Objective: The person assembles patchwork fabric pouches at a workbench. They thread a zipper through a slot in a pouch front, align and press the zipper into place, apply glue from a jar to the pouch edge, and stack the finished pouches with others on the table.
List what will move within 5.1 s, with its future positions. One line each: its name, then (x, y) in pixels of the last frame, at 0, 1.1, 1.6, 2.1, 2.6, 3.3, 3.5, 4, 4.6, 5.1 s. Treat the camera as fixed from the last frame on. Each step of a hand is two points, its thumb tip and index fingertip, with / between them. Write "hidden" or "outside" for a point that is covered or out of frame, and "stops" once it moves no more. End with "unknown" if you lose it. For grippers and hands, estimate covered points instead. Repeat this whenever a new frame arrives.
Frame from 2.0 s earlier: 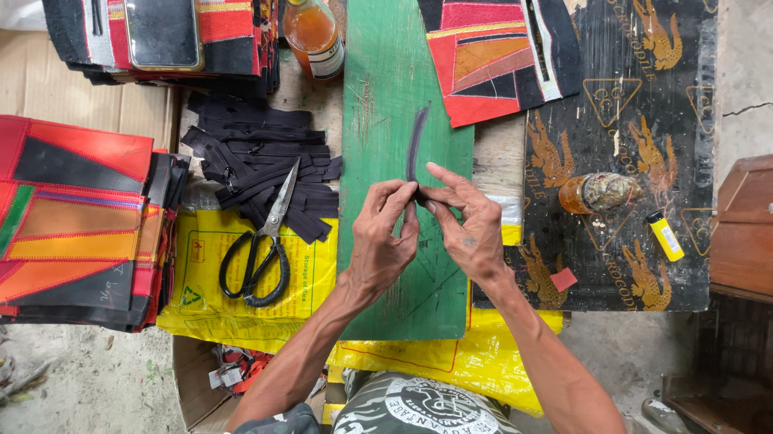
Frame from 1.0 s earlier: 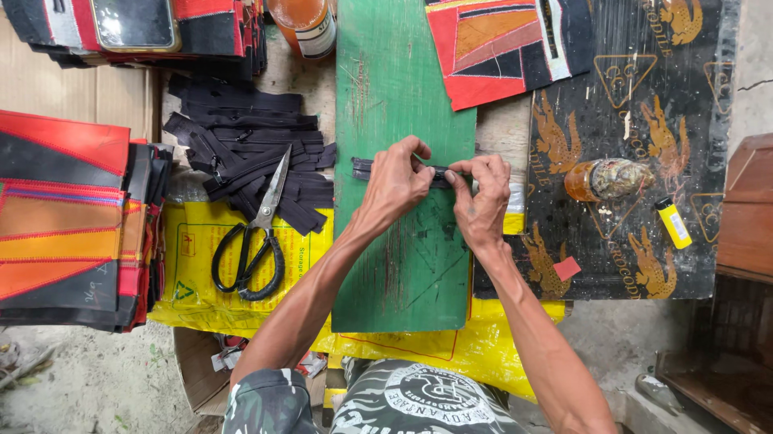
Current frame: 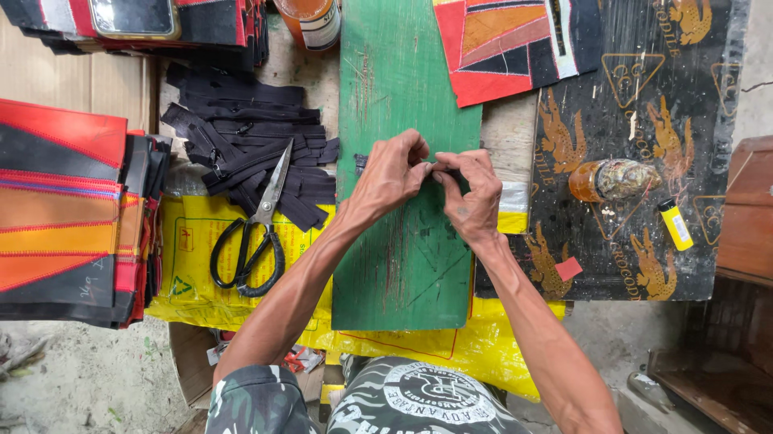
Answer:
black zipper: (428, 172) (409, 172) stops
patchwork pouch front with white slot: (513, 39) (513, 39) outside (411, 291) (406, 257) (407, 255) (407, 254) (407, 258) (404, 276) (404, 281)
left hand: (426, 164)/(420, 153) (440, 149)/(444, 103) (451, 33)/outside (366, 271)/(366, 248) (365, 219)/(360, 197) (362, 219)/(358, 197) (359, 221)/(356, 197) (360, 227)/(355, 206) (358, 263)/(351, 231) (352, 260)/(348, 232)
right hand: (441, 174)/(443, 155) (509, 104)/(511, 81) (585, 117)/(633, 72) (456, 289)/(456, 258) (463, 225)/(468, 213) (463, 219)/(474, 196) (464, 218)/(474, 195) (469, 224)/(479, 203) (468, 246)/(474, 228) (469, 250)/(476, 230)

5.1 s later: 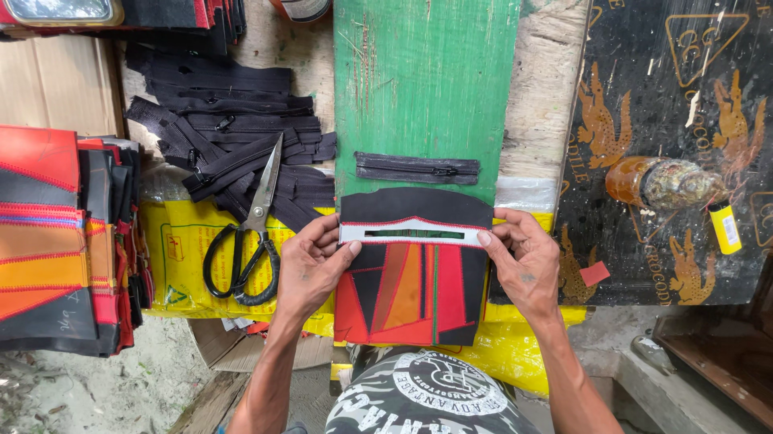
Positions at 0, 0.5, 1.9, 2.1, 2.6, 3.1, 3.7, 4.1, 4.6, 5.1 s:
patchwork pouch front with white slot: (412, 266) (417, 234) (417, 214) stops
left hand: (356, 245)/(352, 213) (379, 221)/(370, 182) (384, 198)/(376, 170) (383, 199)/(375, 169) (382, 199)/(374, 169) (382, 198)/(375, 170) (380, 192)/(372, 166) (380, 193)/(372, 167) (382, 195)/(374, 171) (385, 195)/(389, 173)
right hand: (483, 234)/(491, 211) (500, 195)/(508, 181) (485, 172)/(501, 152) (482, 173)/(501, 153) (481, 173)/(500, 151) (479, 173)/(500, 150) (468, 178)/(474, 170) (462, 183)/(468, 172) stops

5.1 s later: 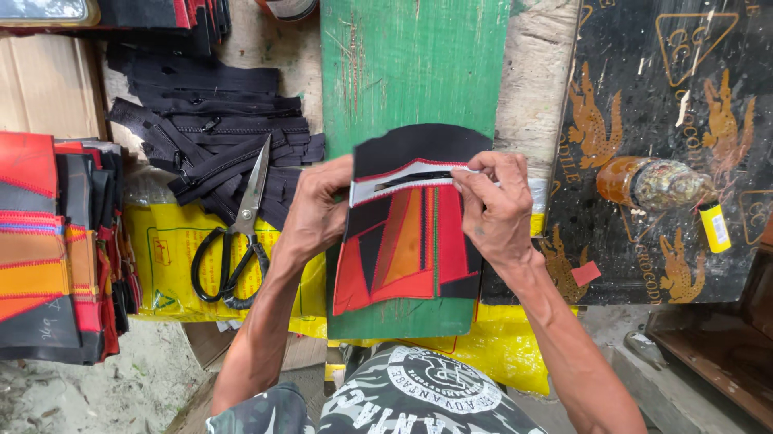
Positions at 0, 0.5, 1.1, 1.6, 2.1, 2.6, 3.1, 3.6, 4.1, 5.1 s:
black zipper: (413, 178) (408, 176) (407, 175) (403, 173) (404, 174) (398, 175) (397, 174) (385, 175) (381, 176) (372, 174)
left hand: (376, 195)/(380, 172) (352, 185)/(358, 165) (336, 182)/(345, 168) (338, 164)/(333, 149) (340, 165)/(336, 143) (334, 168)/(337, 140) stops
right hand: (457, 182)/(455, 170) (440, 180)/(441, 167) (446, 181)/(445, 167) (451, 183)/(431, 165) (453, 186)/(432, 165) (426, 182)/(412, 169) (425, 183)/(410, 169) (407, 183)/(399, 169) (413, 184)/(391, 171) (386, 180)/(382, 168)

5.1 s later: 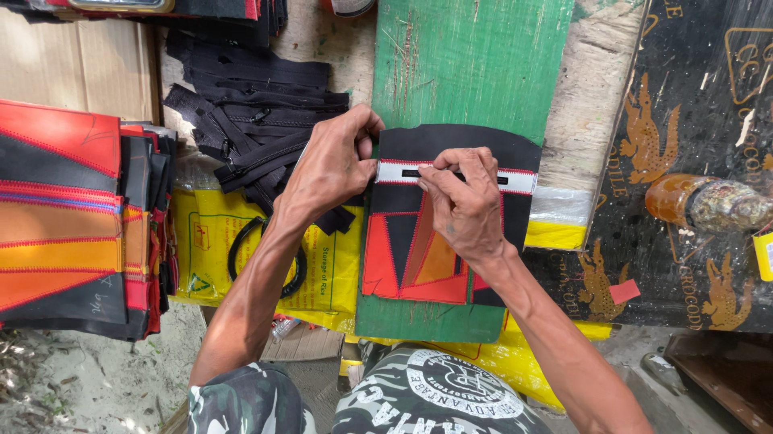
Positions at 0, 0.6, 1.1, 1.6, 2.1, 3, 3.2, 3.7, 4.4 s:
black zipper: (411, 174) (451, 176) (449, 176) (447, 176) (446, 174) (440, 166) (458, 169) (405, 161) (447, 158)
patchwork pouch front with white slot: (440, 217) (436, 219) (437, 218) (438, 218) (438, 218) (440, 210) (441, 209) (438, 209) (442, 200)
left hand: (372, 162)/(376, 133) (373, 165)/(379, 134) (381, 170)/(377, 131) (379, 166)/(376, 138) (393, 168)/(378, 133) (424, 178)/(430, 165) (437, 178)/(450, 158) (471, 183)/(488, 169) (393, 155)/(389, 125)
right hand: (422, 181)/(420, 168) (413, 183)/(411, 167) (413, 180)/(408, 162) (412, 180)/(404, 163) (412, 178)/(406, 163) (454, 179)/(450, 167) (484, 178)/(483, 164) (496, 180)/(496, 163) (507, 166)/(539, 126)

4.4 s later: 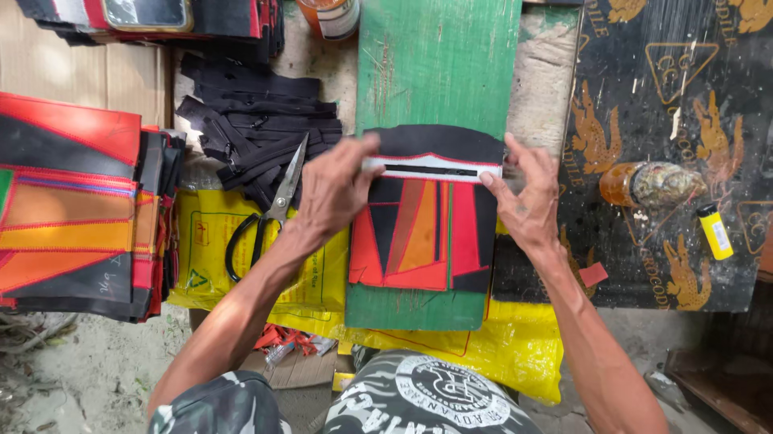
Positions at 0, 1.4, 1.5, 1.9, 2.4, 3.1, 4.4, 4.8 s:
black zipper: (429, 170) (436, 158) (436, 157) (443, 163) (441, 163) (452, 174) (432, 173) (443, 174)
patchwork pouch front with white slot: (426, 209) (450, 107) (451, 109) (455, 113) (455, 114) (446, 121) (444, 120) (437, 118)
left hand: (380, 169)/(376, 140) (457, 235)/(456, 194) (465, 231)/(463, 187) (453, 235)/(437, 190) (414, 215)/(392, 176) (452, 170)/(433, 154) (373, 155)/(363, 140) (418, 209)/(428, 197)
right hand: (484, 176)/(509, 139) (476, 208)/(471, 197) (470, 214)/(468, 191) (483, 219)/(478, 210) (502, 205)/(518, 175) (463, 172)/(492, 154) (489, 174)/(499, 162) (507, 192)/(494, 168)

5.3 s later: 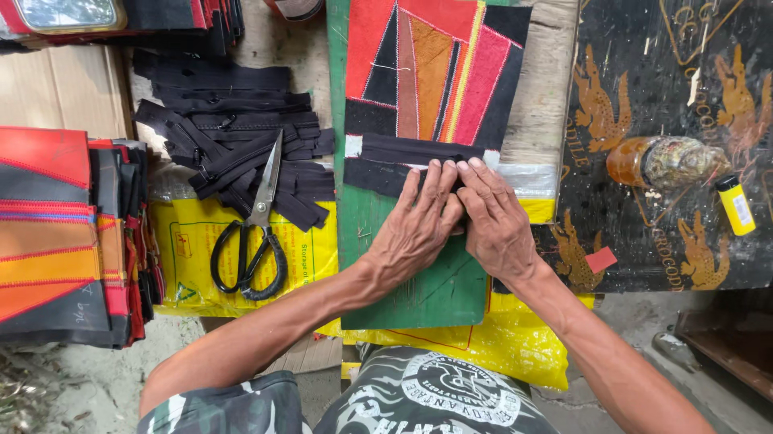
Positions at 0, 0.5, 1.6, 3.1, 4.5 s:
black zipper: (422, 152) (429, 153) (430, 153) hidden outside
patchwork pouch front with white slot: (430, 94) (438, 98) (436, 94) (347, 170) outside
left hand: (450, 222)/(449, 187) (411, 219)/(382, 194) (423, 203)/(396, 165) (334, 139)/(321, 130) outside
right hand: (467, 202)/(462, 187) (499, 202)/(488, 191) (495, 197)/(486, 157) (541, 70)/(484, 24) (422, 223)/(433, 223)

